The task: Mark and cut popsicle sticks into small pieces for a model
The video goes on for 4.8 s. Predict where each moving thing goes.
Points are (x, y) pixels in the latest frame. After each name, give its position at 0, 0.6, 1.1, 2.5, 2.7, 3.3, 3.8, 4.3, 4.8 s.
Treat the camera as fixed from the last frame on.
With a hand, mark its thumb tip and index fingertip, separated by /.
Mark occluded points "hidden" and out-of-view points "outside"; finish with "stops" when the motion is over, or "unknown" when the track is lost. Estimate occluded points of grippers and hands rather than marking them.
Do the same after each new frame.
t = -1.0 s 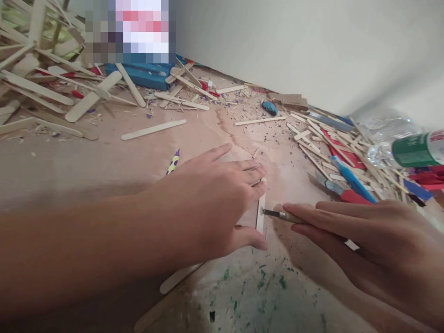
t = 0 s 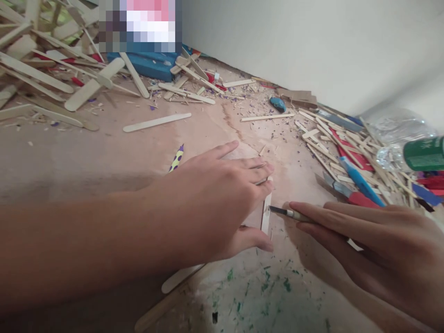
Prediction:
craft knife with a beige handle: (299, 216) (296, 214) (291, 213) (294, 206) (295, 208) (294, 207) (296, 207) (296, 208) (298, 202)
left hand: (278, 242)/(272, 192) (280, 243)/(274, 192) (279, 248)/(273, 190) (279, 256)/(275, 189) (277, 253)/(274, 188) (277, 254)/(275, 189) (278, 253)/(282, 191) (275, 254)/(274, 189) (281, 253)/(277, 190)
right hand: (307, 233)/(285, 210) (301, 229)/(281, 210) (298, 226)/(285, 211) (306, 208)/(297, 212) (304, 209)/(300, 220) (306, 208)/(306, 223) (307, 208)/(304, 220) (305, 209)/(299, 215) (307, 208)/(300, 208)

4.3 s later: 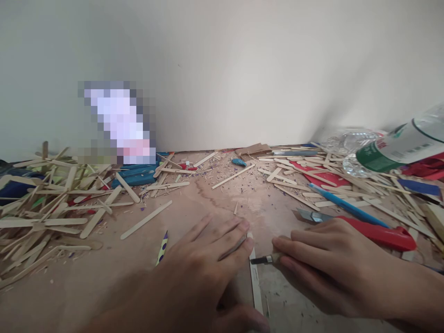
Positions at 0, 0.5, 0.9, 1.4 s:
craft knife with a beige handle: (276, 258) (274, 252) (280, 256) (282, 270)
left hand: (271, 330)/(255, 242) (273, 326)/(256, 242) (267, 320)/(253, 240) (268, 320)/(252, 242)
right hand: (283, 257)/(283, 265) (283, 256)/(278, 258) (288, 257)/(294, 265) (289, 266)/(279, 257)

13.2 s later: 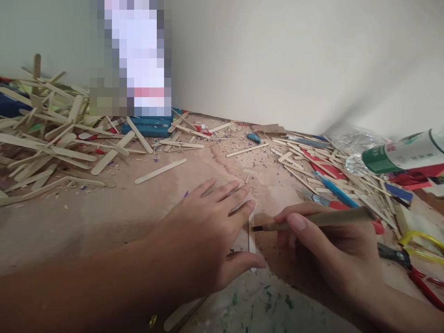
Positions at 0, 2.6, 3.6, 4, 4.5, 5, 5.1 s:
craft knife with a beige handle: (316, 220) (314, 211) (322, 222) (319, 218) (315, 216) (303, 207) (302, 210)
left hand: (266, 260)/(253, 206) outside/(270, 331) (264, 256)/(255, 205) stops
right hand: (283, 216)/(277, 233) (300, 202)/(299, 203) (294, 212)/(290, 227) (292, 205)/(288, 222) (284, 207)/(285, 225) (281, 201)/(281, 215) (283, 204)/(282, 215)

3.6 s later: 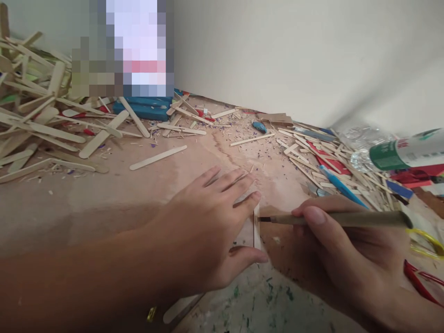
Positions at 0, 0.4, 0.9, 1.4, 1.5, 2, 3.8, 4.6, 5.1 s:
craft knife with a beige handle: (336, 219) (334, 214) (329, 213) (315, 202) (314, 206) (315, 206) (317, 195) (336, 217) (297, 243)
narrow marked popsicle stick: (257, 227) (256, 226) (257, 227) (257, 227) (256, 227) (256, 227) (258, 219) (258, 241) (250, 247)
left hand: (268, 250)/(260, 198) (269, 250)/(261, 196) (269, 253)/(260, 196) (269, 252)/(258, 195) (269, 252)/(257, 195) (268, 252)/(258, 195) (258, 257)/(261, 257) (243, 227)/(237, 234) (270, 258)/(250, 219)
right hand: (305, 207)/(299, 222) (305, 199)/(298, 218) (295, 201)/(294, 220) (291, 195)/(289, 209) (294, 198)/(291, 209) (295, 197)/(292, 208) (302, 203)/(296, 177) (316, 217)/(305, 215) (299, 244)/(283, 245)

